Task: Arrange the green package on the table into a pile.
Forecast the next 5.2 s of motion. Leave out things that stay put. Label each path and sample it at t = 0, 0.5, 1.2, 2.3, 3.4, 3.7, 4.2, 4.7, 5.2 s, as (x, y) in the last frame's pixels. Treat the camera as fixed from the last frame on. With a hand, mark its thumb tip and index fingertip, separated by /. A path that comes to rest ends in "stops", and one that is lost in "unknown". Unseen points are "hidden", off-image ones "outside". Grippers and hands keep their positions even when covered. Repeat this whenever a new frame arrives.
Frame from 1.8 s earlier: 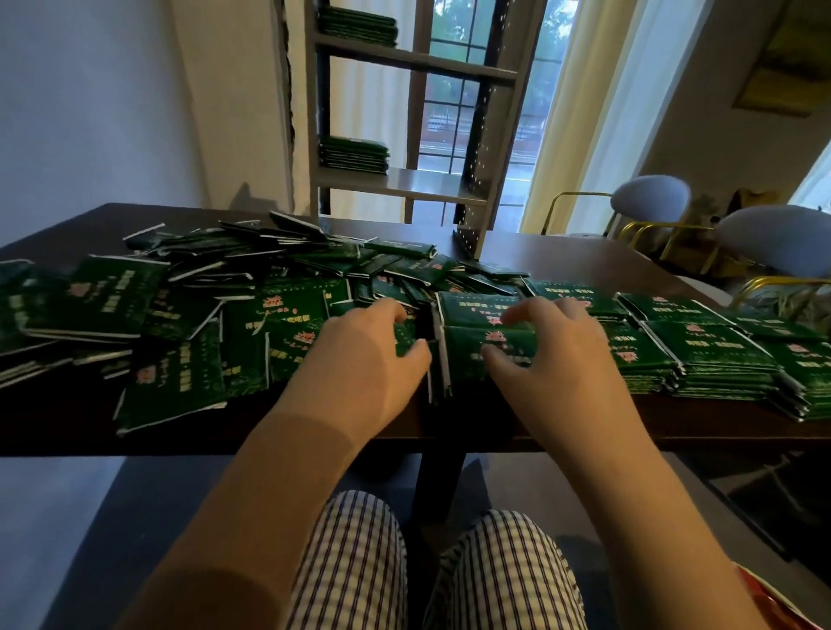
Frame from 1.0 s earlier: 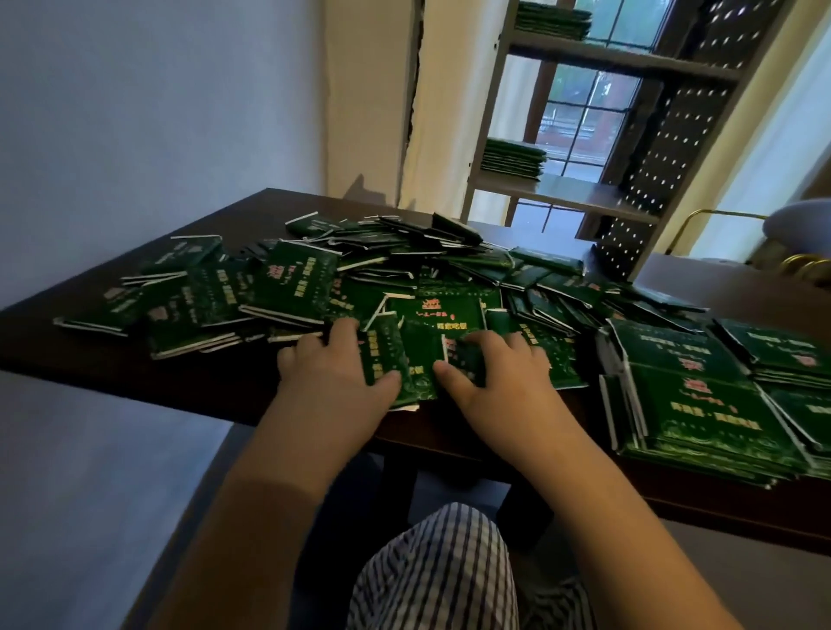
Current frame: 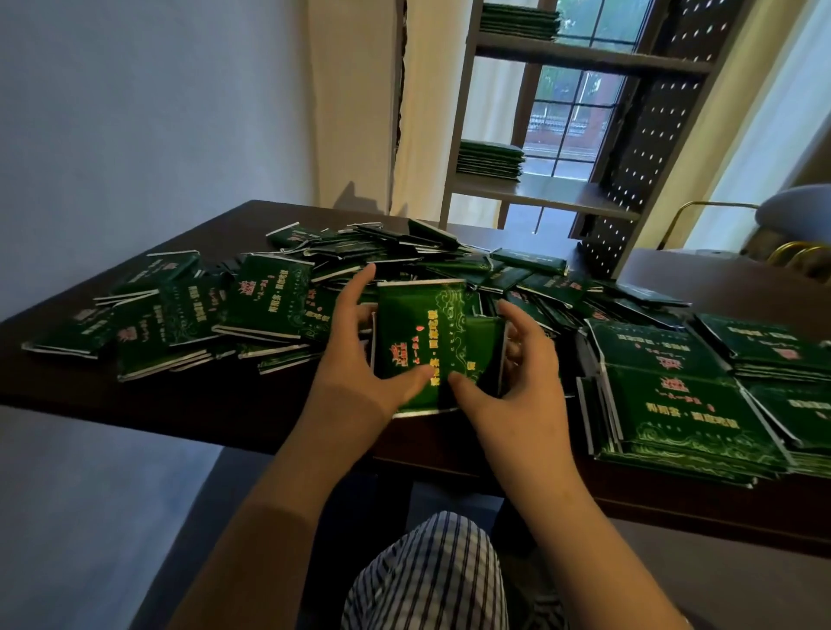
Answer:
stack of green packets: (422, 346) (433, 342) (477, 336) (439, 354) (433, 315) (436, 313) (436, 323) (439, 350) (439, 354)
left hand: (431, 377)/(383, 267) (424, 372)/(400, 290) (431, 376)/(409, 282) (425, 364)/(405, 323) (442, 320)/(394, 310) (436, 319)/(394, 291) (431, 335)/(382, 254) (419, 387)/(399, 309) (412, 365)/(399, 309)
right hand: (449, 375)/(494, 298) (442, 372)/(473, 306) (489, 341)/(553, 279) (466, 362)/(466, 347) (449, 316)/(469, 313) (443, 315)/(462, 315) (439, 336)/(470, 276) (451, 373)/(477, 290) (464, 366)/(489, 290)

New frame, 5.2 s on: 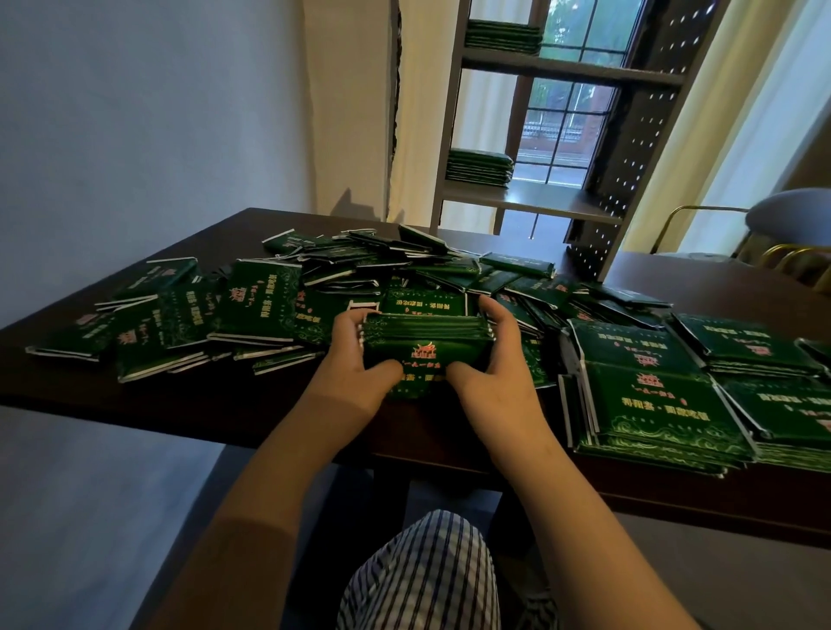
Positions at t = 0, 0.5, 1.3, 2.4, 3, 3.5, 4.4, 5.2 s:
stack of green packets: (426, 353) (414, 343) (402, 365) (413, 362) stops
stack of green packets: (415, 246) (415, 246) (415, 246) (415, 246) (410, 249) (407, 252) (429, 242) (447, 259)
left hand: (400, 364)/(387, 311) (397, 344)/(394, 344) (394, 335)/(361, 298) (405, 266)/(395, 237) (394, 279)/(397, 207) (391, 259)/(393, 243) (436, 265)/(418, 216) (451, 239)/(451, 243)
right hand: (450, 365)/(473, 293) (446, 339)/(485, 287) (435, 340)/(448, 317) (433, 272)/(462, 240) (412, 277)/(424, 222) (415, 262)/(417, 247) (448, 245)/(443, 212) (450, 283)/(443, 237)

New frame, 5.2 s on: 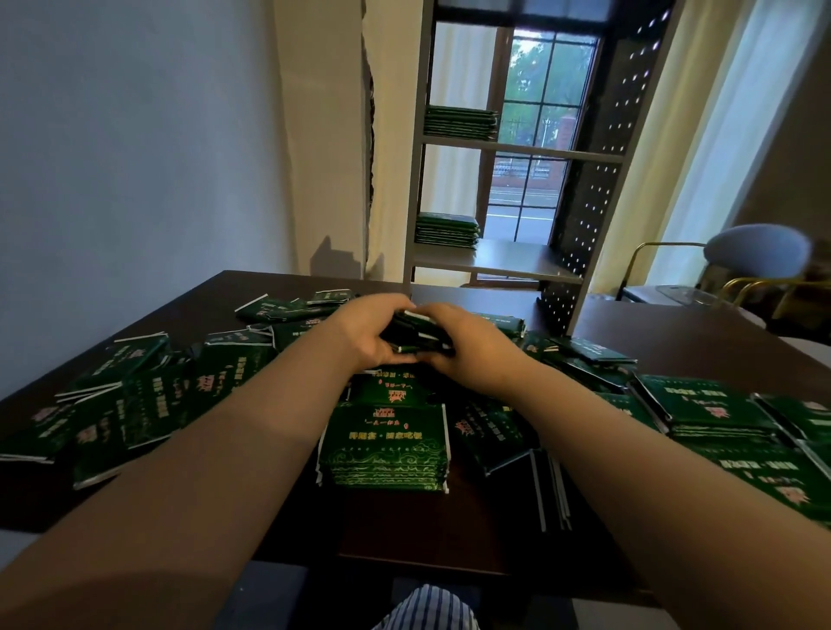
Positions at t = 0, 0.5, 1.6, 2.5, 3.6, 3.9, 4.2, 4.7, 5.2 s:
stack of green packets: (415, 333) (426, 336) (430, 321) (440, 333) (434, 332) (429, 336) (431, 315) (419, 324) (378, 395)
left hand: (418, 313)/(420, 316) (417, 328)/(420, 323) (423, 358)/(409, 291) (418, 360)/(421, 306) (420, 361)/(426, 293) (408, 361)/(425, 309) (413, 332)/(391, 283) (403, 314)/(410, 320) (354, 376)/(342, 394)
right hand: (419, 357)/(411, 311) (425, 323)/(451, 322) (441, 351)/(448, 274) (492, 318)/(478, 310) (451, 359)/(464, 286) (451, 357)/(443, 320) (452, 329)/(461, 295) (450, 320)/(441, 328) (409, 368)/(428, 396)

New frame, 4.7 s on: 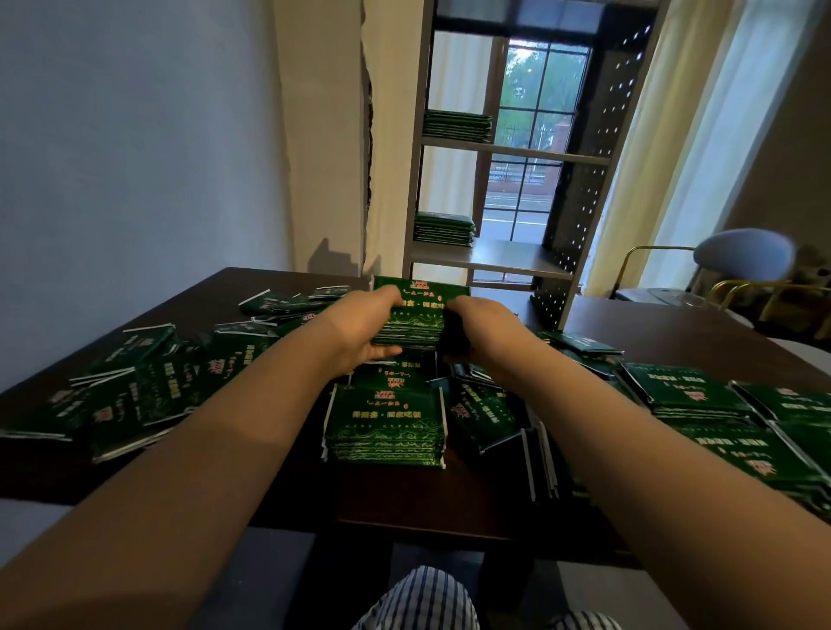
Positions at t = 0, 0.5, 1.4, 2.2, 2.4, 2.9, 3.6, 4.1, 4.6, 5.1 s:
stack of green packets: (418, 313) (381, 372) (409, 456) (414, 465) stops
stack of green packets: hidden hidden (509, 349) (509, 349) (509, 349) (509, 349) (499, 342) (493, 338) (498, 340) (510, 314)
left hand: (403, 303)/(409, 309) (358, 356)/(346, 375) (388, 451)/(353, 441) (400, 418)/(361, 386) (430, 389)/(393, 359) (481, 332)/(456, 318) (472, 337)/(442, 328) (484, 323)/(462, 331) (489, 327)/(479, 332) (514, 313)/(511, 309)
right hand: (447, 309)/(439, 317) (409, 350)/(427, 376) (442, 448)/(459, 485) (456, 405)/(485, 438) (462, 390)/(491, 414) (506, 313)/(523, 337) (516, 330)/(518, 334) (505, 339)/(508, 339) (518, 338)/(522, 339) (523, 307)/(528, 311)

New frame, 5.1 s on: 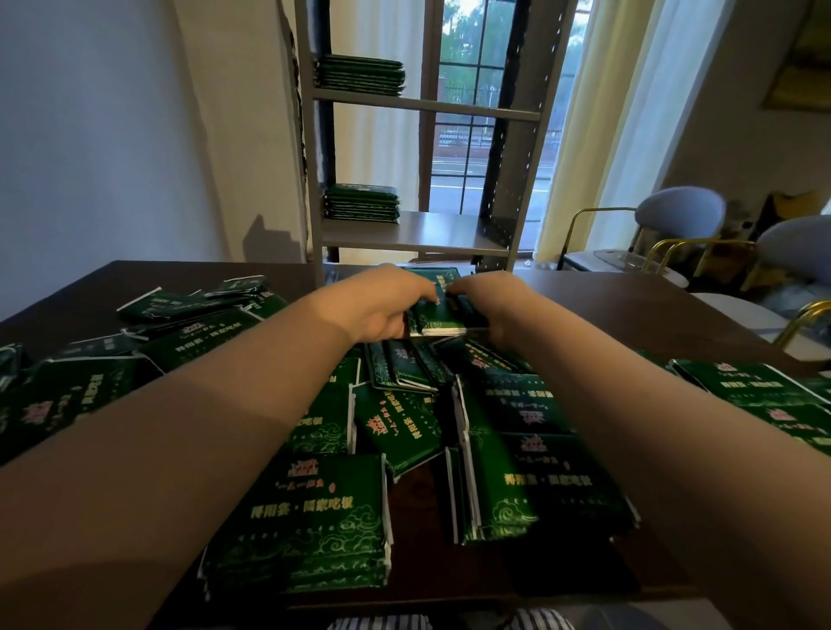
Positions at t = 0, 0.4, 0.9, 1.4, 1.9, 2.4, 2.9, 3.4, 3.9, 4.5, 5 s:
stack of green packets: (436, 304) (467, 307) (513, 286) (526, 324) (522, 327) (523, 339) (507, 339) (485, 344) (461, 337) (453, 319) (455, 293)
left hand: (438, 304)/(435, 299) (452, 301)/(452, 295) (487, 282)/(480, 278) (504, 307)/(497, 302) (516, 305)/(507, 295) (533, 324)/(516, 318) (509, 323)/(484, 318) (487, 323)/(463, 324) (463, 304)/(459, 310) (460, 296)/(439, 282) (453, 289)/(448, 281)
right hand: (451, 294)/(455, 299) (464, 291)/(469, 301) (513, 272)/(511, 262) (534, 307)/(547, 315) (525, 314)/(542, 317) (535, 323)/(558, 339) (514, 325)/(535, 331) (484, 329)/(500, 327) (465, 321)/(484, 342) (460, 295)/(462, 325) (451, 284)/(484, 250)

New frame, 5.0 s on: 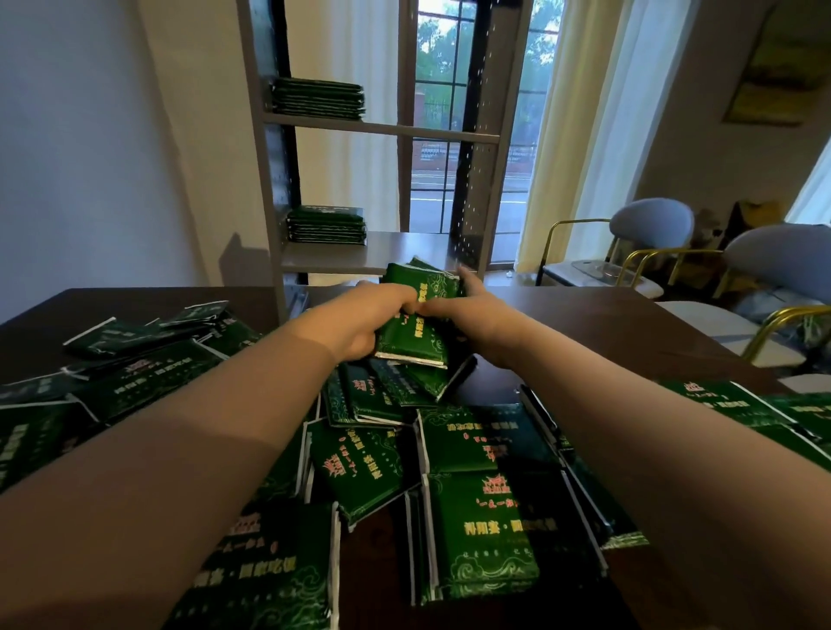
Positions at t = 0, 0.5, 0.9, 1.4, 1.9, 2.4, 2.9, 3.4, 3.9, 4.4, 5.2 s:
stack of green packets: (419, 318) (422, 307) (489, 273) (534, 323) (527, 341) (522, 337) (530, 337) (535, 347) (538, 350) (479, 382) (479, 382)
left hand: (415, 316)/(412, 307) (412, 339)/(428, 301) (465, 323)/(447, 245) (499, 353)/(523, 296) (476, 378)/(487, 316) (473, 365)/(476, 329) (486, 345)/(480, 347) (487, 348)/(482, 350) (491, 336)/(475, 344) (404, 357)/(380, 344) (363, 382)/(352, 371)
right hand: (414, 310)/(450, 273) (423, 327)/(424, 289) (482, 333)/(477, 296) (515, 358)/(510, 334) (520, 372)/(494, 329) (526, 364)/(506, 324) (524, 336)/(527, 346) (525, 341)/(534, 349) (534, 330)/(534, 344) (422, 327)/(430, 329) (363, 378)/(377, 389)

